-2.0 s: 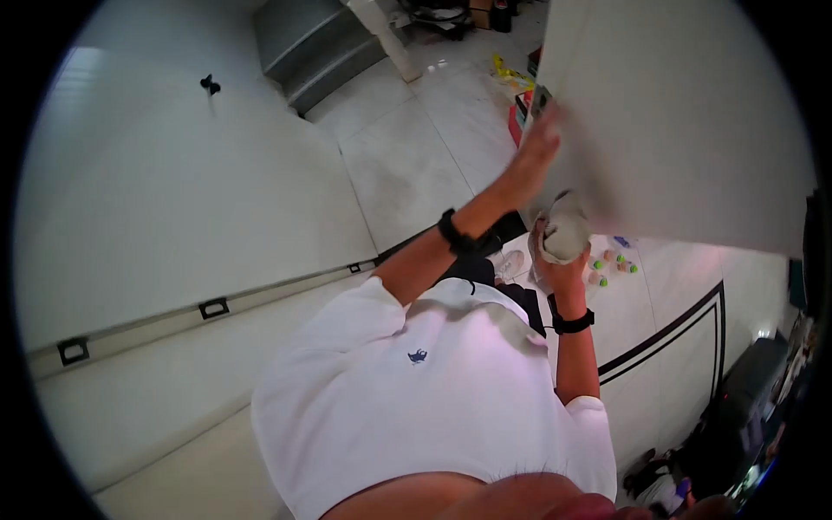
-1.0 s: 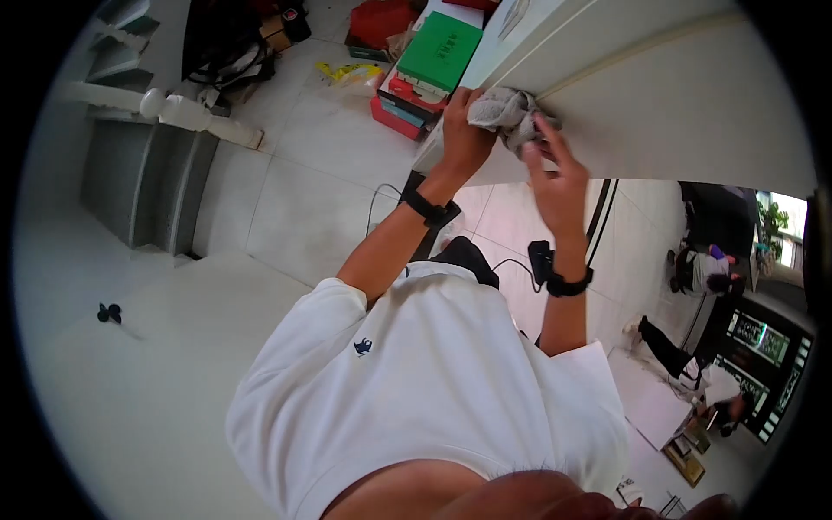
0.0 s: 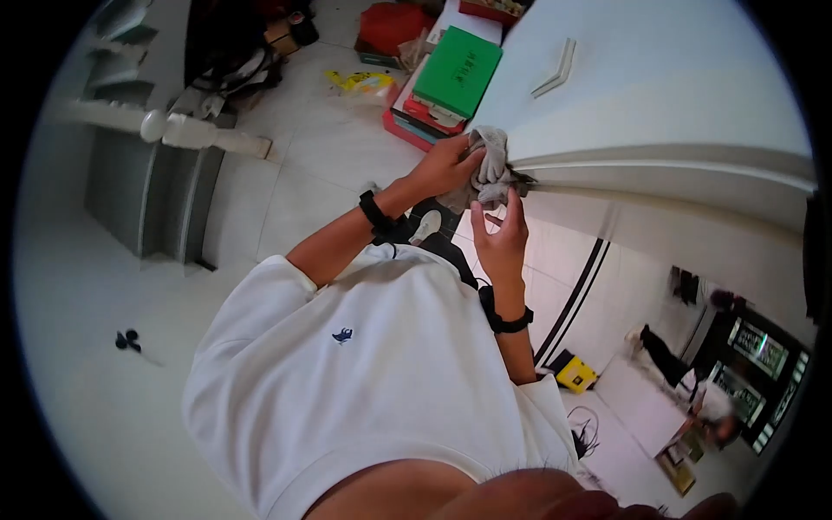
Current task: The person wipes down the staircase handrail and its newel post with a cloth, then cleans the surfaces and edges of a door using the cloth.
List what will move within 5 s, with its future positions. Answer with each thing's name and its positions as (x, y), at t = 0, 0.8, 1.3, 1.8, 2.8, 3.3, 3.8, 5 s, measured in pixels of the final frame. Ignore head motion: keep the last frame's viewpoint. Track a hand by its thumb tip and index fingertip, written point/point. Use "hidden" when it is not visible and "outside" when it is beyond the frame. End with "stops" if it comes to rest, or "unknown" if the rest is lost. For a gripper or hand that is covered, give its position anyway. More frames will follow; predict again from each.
light grey cleaning cloth: (489, 169) (488, 159) (495, 153) (305, 124) (129, 137) (157, 119) stops
left hand: (484, 155)/(483, 146) (493, 154)/(479, 158) (484, 164)/(469, 160) (274, 150)/(297, 135) (123, 149)/(112, 147) (144, 123)/(155, 105) (150, 137)/(151, 109) (160, 142)/(170, 129)
right hand: (476, 205)/(504, 186) (486, 165)/(512, 159) (483, 166)/(507, 146) (280, 170)/(327, 122) (139, 121)/(136, 114) (165, 103)/(170, 108) (166, 116)/(181, 113) (143, 140)/(162, 106)

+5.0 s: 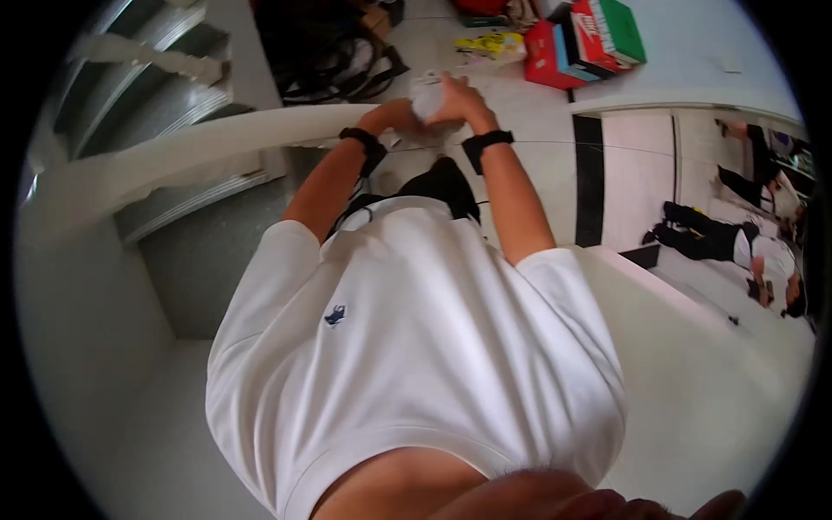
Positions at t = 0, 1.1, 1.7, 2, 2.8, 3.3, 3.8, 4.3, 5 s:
light grey cleaning cloth: (428, 99) (459, 73) (445, 138) (408, 102) (407, 121) (289, 129) (286, 121) (327, 108) (356, 111)
left hand: (422, 135)/(413, 117) (331, 135)/(336, 101) (417, 166)/(419, 93) (427, 138)/(420, 81) (400, 130)/(409, 109) (290, 163)/(290, 129) (193, 335)/(169, 298) (202, 431)/(182, 442) outside
right hand: (427, 128)/(438, 75) (468, 88)/(471, 84) (438, 119)/(447, 116) (405, 110)/(412, 112) (432, 152)/(436, 117) (313, 144)/(284, 119) (309, 106)/(295, 95) (324, 131)/(327, 96) (357, 126)/(360, 104)

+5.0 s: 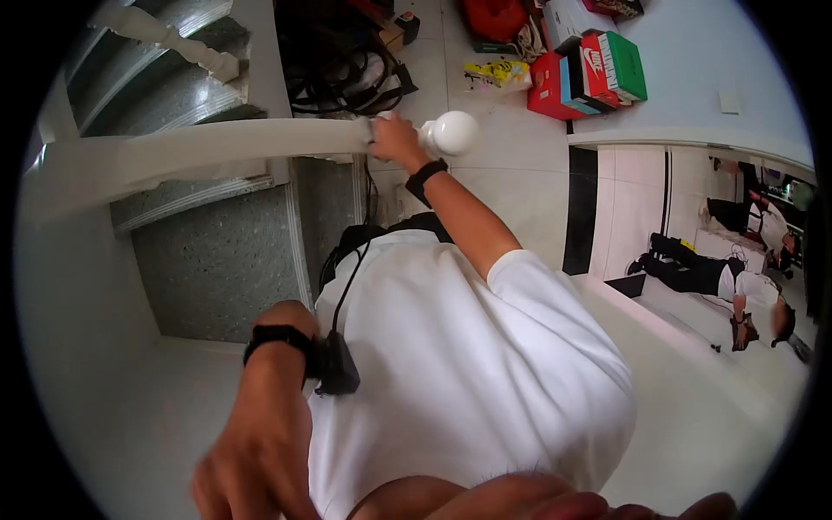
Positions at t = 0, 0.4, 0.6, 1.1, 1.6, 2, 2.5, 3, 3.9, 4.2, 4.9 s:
light grey cleaning cloth: (372, 131) (351, 127) (376, 131) (376, 129) (381, 137) (414, 140) (407, 142) (342, 139) (388, 138) (281, 135) (358, 131)
left hand: outside (363, 505)/outside (403, 503)/outside (443, 439)/(490, 427) (389, 162)/(389, 111) (420, 148)/(423, 112) (398, 155)/(409, 124) (332, 158)/(335, 114) (382, 154)/(383, 127) (285, 167)/(265, 134) (50, 245)/(35, 251)
right hand: (371, 145)/(376, 124) (350, 151)/(348, 118) (376, 149)/(382, 121) (377, 148)/(380, 120) (373, 141)/(380, 113) (504, 156)/(495, 136) (690, 370)/(724, 426) (622, 239)/(648, 230) (411, 182)/(411, 142) (299, 176)/(276, 146) (364, 146)/(364, 125)

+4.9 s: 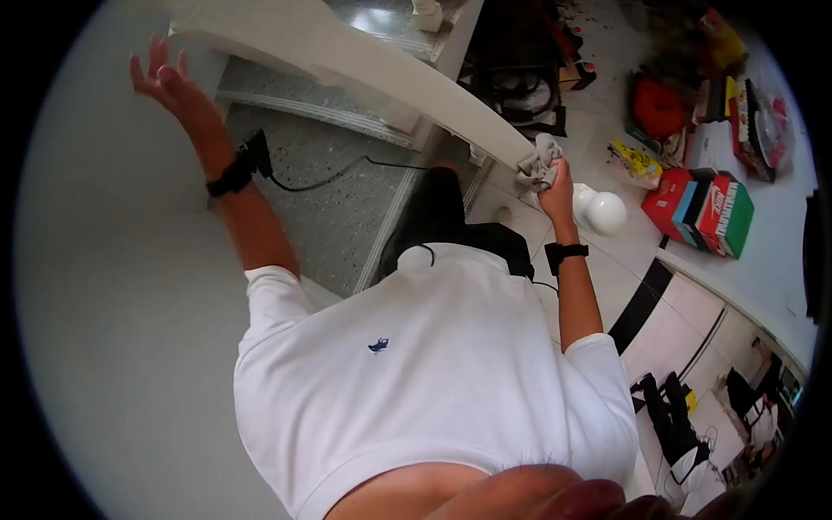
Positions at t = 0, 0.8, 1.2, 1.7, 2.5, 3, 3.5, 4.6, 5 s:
light grey cleaning cloth: (541, 164) (318, 33) (472, 136) (325, 59) (545, 248) (520, 162) (571, 190) (583, 252) (604, 238)
left hand: (179, 63)/(147, 57) (255, 30)/(183, 13) (244, 26)/(177, 12) (249, 23)/(179, 10) (505, 153)/(526, 99) (506, 167)/(542, 139) (562, 192)/(577, 173) (590, 236)/(593, 224) (636, 216)/(630, 207)
right hand: (538, 179)/(550, 163) (307, 64)/(332, 11) (465, 141)/(480, 118) (329, 95)/(334, 53) (535, 262)/(565, 244) (508, 177)/(528, 156) (558, 203)/(571, 194) (584, 256)/(604, 249) (602, 242)/(618, 233)

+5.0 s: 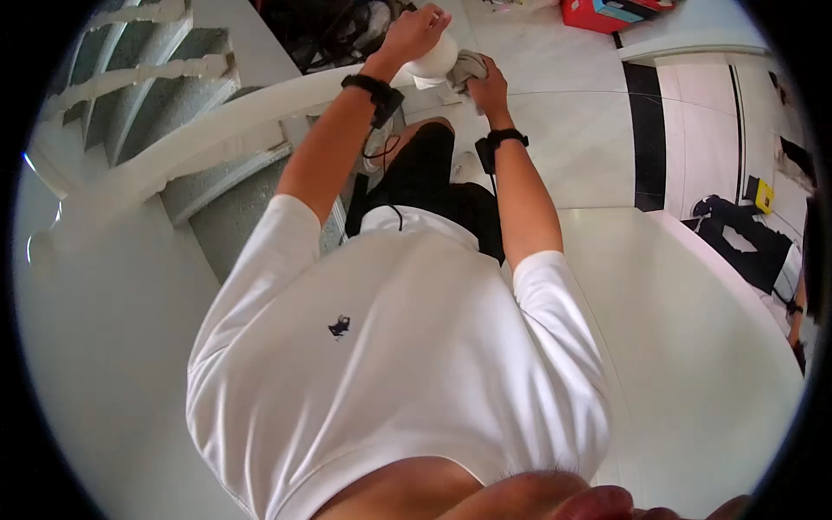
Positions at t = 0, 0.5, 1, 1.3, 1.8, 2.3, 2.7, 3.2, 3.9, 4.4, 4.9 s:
light grey cleaning cloth: (467, 73) (471, 83) (475, 68) (429, 48) (440, 28) (427, 16) (413, 30) (409, 38) (420, 38) (429, 52) (582, 213)
left hand: (449, 23)/(442, 22) (462, 16)/(454, 12) (448, 16)/(440, 7) (432, 47)/(438, 15) (402, 14)/(408, 11) (409, 0)/(430, 22) (405, 18)/(417, 27) (390, 67)/(420, 17) (398, 59)/(421, 22) (409, 61)/(427, 29) (552, 210)/(579, 193)
right hand: (468, 79)/(479, 55) (464, 98)/(474, 75) (483, 59)/(495, 38) (425, 61)/(429, 29) (394, 38)/(400, 21) (409, 26)/(436, 10) (408, 35)/(424, 14) (398, 57)/(420, 9) (408, 55)/(436, 22) (433, 74)/(445, 39) (556, 240)/(566, 223)

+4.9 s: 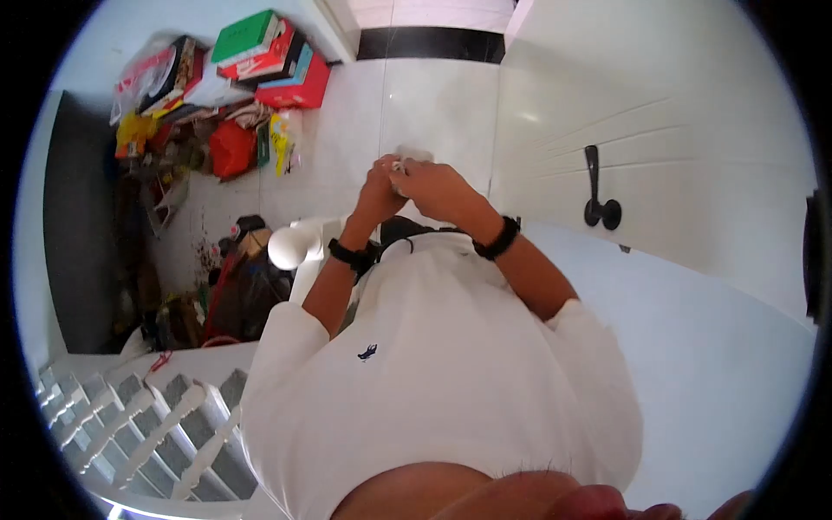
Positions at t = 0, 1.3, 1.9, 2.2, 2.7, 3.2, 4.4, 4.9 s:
light grey cleaning cloth: (408, 164) (590, 195) (583, 186) (568, 186) (579, 154) (560, 138) (572, 236) (574, 226)
left hand: (414, 186)/(402, 158) (584, 182)/(609, 181) (589, 177)/(606, 178) (577, 144)/(586, 151) (571, 165)/(580, 142) (554, 157)/(560, 132) (548, 239)/(565, 233) (549, 231)/(572, 210)
right hand: (416, 196)/(400, 186) (591, 215)/(611, 203) (594, 207)/(606, 200) (613, 259)/(616, 254) (671, 240)/(702, 253) (670, 230)/(700, 250) (672, 219)/(710, 236) (680, 208)/(702, 209)

